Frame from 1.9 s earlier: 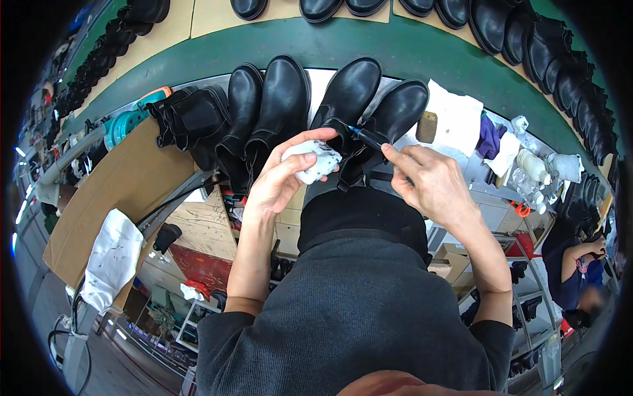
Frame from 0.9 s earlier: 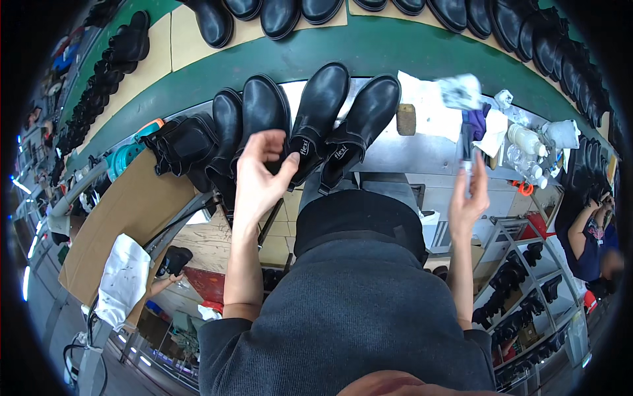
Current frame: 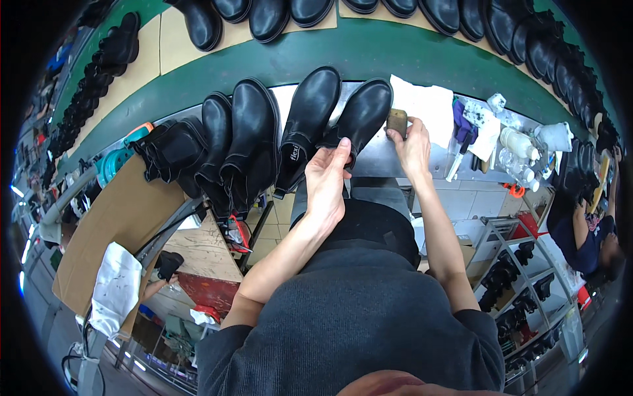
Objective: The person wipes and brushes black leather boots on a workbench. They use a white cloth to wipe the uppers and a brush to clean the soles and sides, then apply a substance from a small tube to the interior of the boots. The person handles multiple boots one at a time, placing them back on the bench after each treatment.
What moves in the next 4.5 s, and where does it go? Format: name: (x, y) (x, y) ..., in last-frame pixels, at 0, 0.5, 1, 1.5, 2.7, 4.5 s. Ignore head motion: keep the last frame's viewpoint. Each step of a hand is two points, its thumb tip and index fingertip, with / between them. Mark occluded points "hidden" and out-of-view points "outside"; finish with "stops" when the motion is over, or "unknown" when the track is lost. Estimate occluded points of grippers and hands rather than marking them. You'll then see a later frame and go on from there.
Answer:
black leather ankle boot: (308, 121) (308, 121) (308, 121) (308, 121) (356, 149) (289, 102)
black leather ankle boot: (360, 121) (363, 108) (358, 119) (364, 107) (393, 106) (421, 86)
tan rubber cleaning block: (397, 124) (336, 131) (370, 151) (334, 129) (422, 126) (422, 126)
left hand: (347, 141)/(346, 152) (337, 145)/(336, 153) (341, 147)/(343, 149) (335, 144)/(338, 148) (270, 121)/(312, 119) (271, 106)/(305, 83)
right hand: (396, 129)/(410, 122) (340, 129)/(335, 111) (367, 146)/(361, 124) (338, 130)/(335, 109) (401, 125)/(380, 122) (428, 98)/(397, 82)

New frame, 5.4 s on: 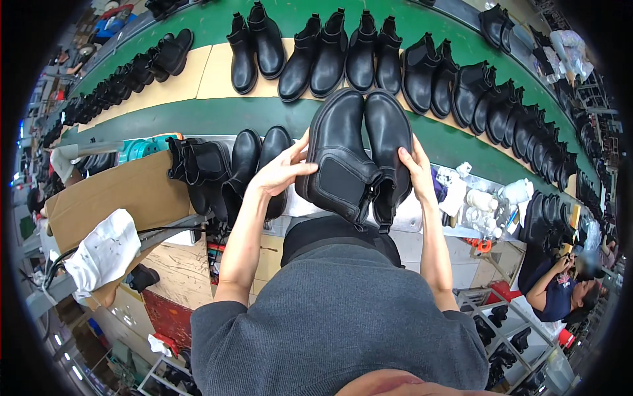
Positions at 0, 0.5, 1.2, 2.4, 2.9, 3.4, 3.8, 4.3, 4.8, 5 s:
black leather ankle boot: (338, 158) (345, 95) (335, 164) (319, 174) (379, 160) stops
black leather ankle boot: (389, 153) (382, 102) (364, 172) (389, 191) (388, 206) (387, 207) (391, 207) (396, 211) (396, 207) (398, 205)
purple-handled small brush: hidden hidden hidden hidden hidden hidden (472, 209) (458, 184) (465, 176) (464, 166)
left hand: (317, 162)/(314, 129) (312, 111)/(335, 114) (313, 167)/(323, 164) (332, 135)/(317, 125) (391, 173)/(390, 131) (407, 166)/(402, 138) (411, 175)/(401, 142) (416, 179)/(411, 142) (417, 177)/(408, 140) (418, 185)/(410, 138)
right hand: (401, 147)/(405, 130) (404, 118)/(388, 122) (383, 172)/(370, 173) (387, 144)/(386, 138) (414, 187)/(408, 180) (435, 209)/(439, 210) (447, 205)/(452, 196) (432, 169)/(438, 162) (435, 163)/(438, 157) (437, 156)/(441, 152)

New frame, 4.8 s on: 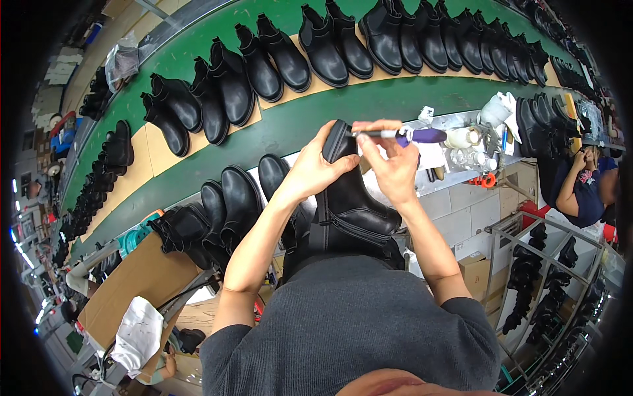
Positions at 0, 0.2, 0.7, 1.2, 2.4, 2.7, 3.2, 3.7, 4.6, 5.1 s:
black leather ankle boot: (351, 198) (352, 195) (320, 170) (310, 203) (324, 197) (328, 196) (340, 201) (340, 200) (339, 207) (336, 207)
purple-handled small brush: (404, 135) (402, 122) (433, 151) (440, 141) stops
white wiping cloth: (374, 178) (374, 178) (374, 178) (374, 178) (440, 146) (483, 174) (446, 201) (422, 194) (358, 184) (352, 191)
left hand: (356, 160)/(337, 123) (360, 167)/(338, 121) (315, 143)/(264, 118) (304, 171)/(286, 151) (323, 159)/(310, 146) (330, 160)/(318, 144) (347, 167)/(329, 138) (349, 181)/(319, 134) (341, 188)/(312, 130) (336, 186)/(310, 128)
right hand: (362, 138)/(363, 130) (366, 127)/(369, 120) (428, 156)/(434, 156) (430, 166)/(437, 158) (420, 160)/(418, 151) (481, 161)/(481, 157) (432, 207)/(441, 188) (408, 162)/(409, 119) (340, 158)/(329, 128) (331, 152)/(326, 134)

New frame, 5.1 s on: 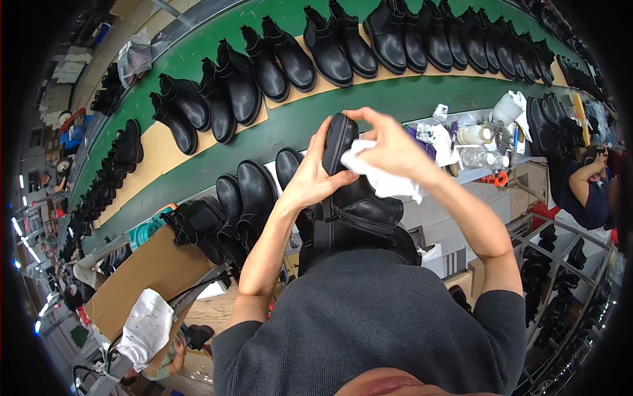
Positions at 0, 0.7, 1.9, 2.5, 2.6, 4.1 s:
black leather ankle boot: (356, 198) (356, 200) (350, 204) (354, 198) (355, 197) (347, 185)
white wiping cloth: (381, 173) (384, 178) (368, 180) (379, 162) (380, 157) (393, 151)
left hand: (357, 176)/(330, 120) (363, 178)/(334, 119) (355, 184)/(325, 122) (355, 181)/(325, 119) (355, 181)/(325, 119) (344, 174)/(331, 134)
right hand: (352, 143)/(346, 126) (358, 146)/(349, 128) (346, 158)/(343, 126) (352, 128)/(345, 119) (352, 124)/(345, 118) (438, 154)/(439, 153)

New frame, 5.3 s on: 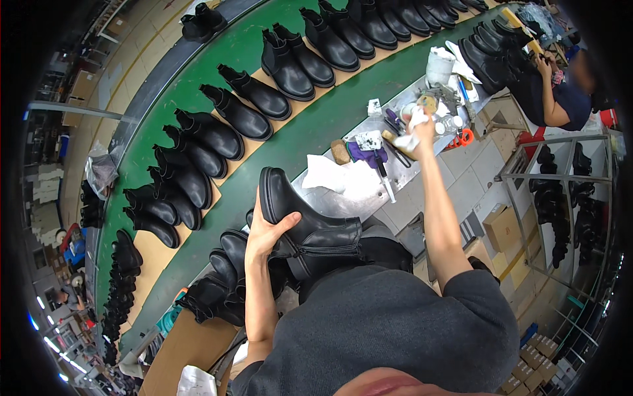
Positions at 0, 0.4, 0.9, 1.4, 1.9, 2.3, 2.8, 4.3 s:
black leather ankle boot: (253, 234) (253, 234) (253, 234) (253, 234) (253, 234) (253, 234) (275, 244) (247, 229)
black leather ankle boot: (309, 226) (311, 226) (321, 225) (322, 229) (315, 212) (298, 220) (303, 216) (285, 215)
white wiping cloth: (412, 132) (411, 121) (331, 190) (328, 171) (321, 161) (388, 141) (395, 149) (395, 149)
left hand: (301, 218)/(278, 181) (307, 213)/(272, 173) (315, 219)/(276, 170) (318, 222)/(277, 172) (299, 190)/(287, 178) (254, 242)/(253, 238) (275, 226)/(249, 219) (278, 242)/(275, 247)
right hand: (412, 115)/(413, 107) (412, 110)/(414, 102) (302, 189)/(285, 163) (293, 165)/(293, 167) (304, 157)/(305, 161) (386, 129)/(384, 110) (291, 210)/(295, 172) (332, 164)/(336, 156)

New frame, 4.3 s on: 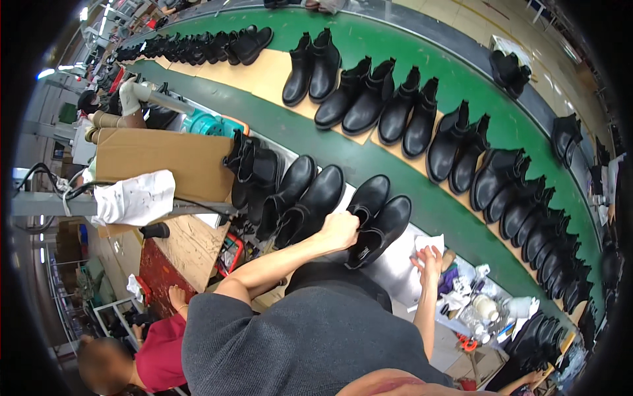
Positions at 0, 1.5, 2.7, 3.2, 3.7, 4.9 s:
black leather ankle boot: (364, 203) (267, 47) stops
black leather ankle boot: (381, 230) (277, 54) stops
black leather ankle boot: (299, 71) (293, 50) (372, 243) (381, 182) (357, 206) (395, 194)
black leather ankle boot: (324, 65) (322, 55) (407, 235) (391, 224) (428, 246) (442, 216)
left hand: (354, 233)/(347, 229) (305, 51)/(304, 49) (339, 189)/(365, 213) (361, 204)/(381, 219) (361, 223)/(371, 209) (365, 192)/(389, 197)
right hand: (427, 248)/(432, 246) (435, 228)/(432, 233) (409, 248)/(398, 243) (435, 248)/(429, 230) (447, 249)/(430, 233) (453, 235)/(441, 222)

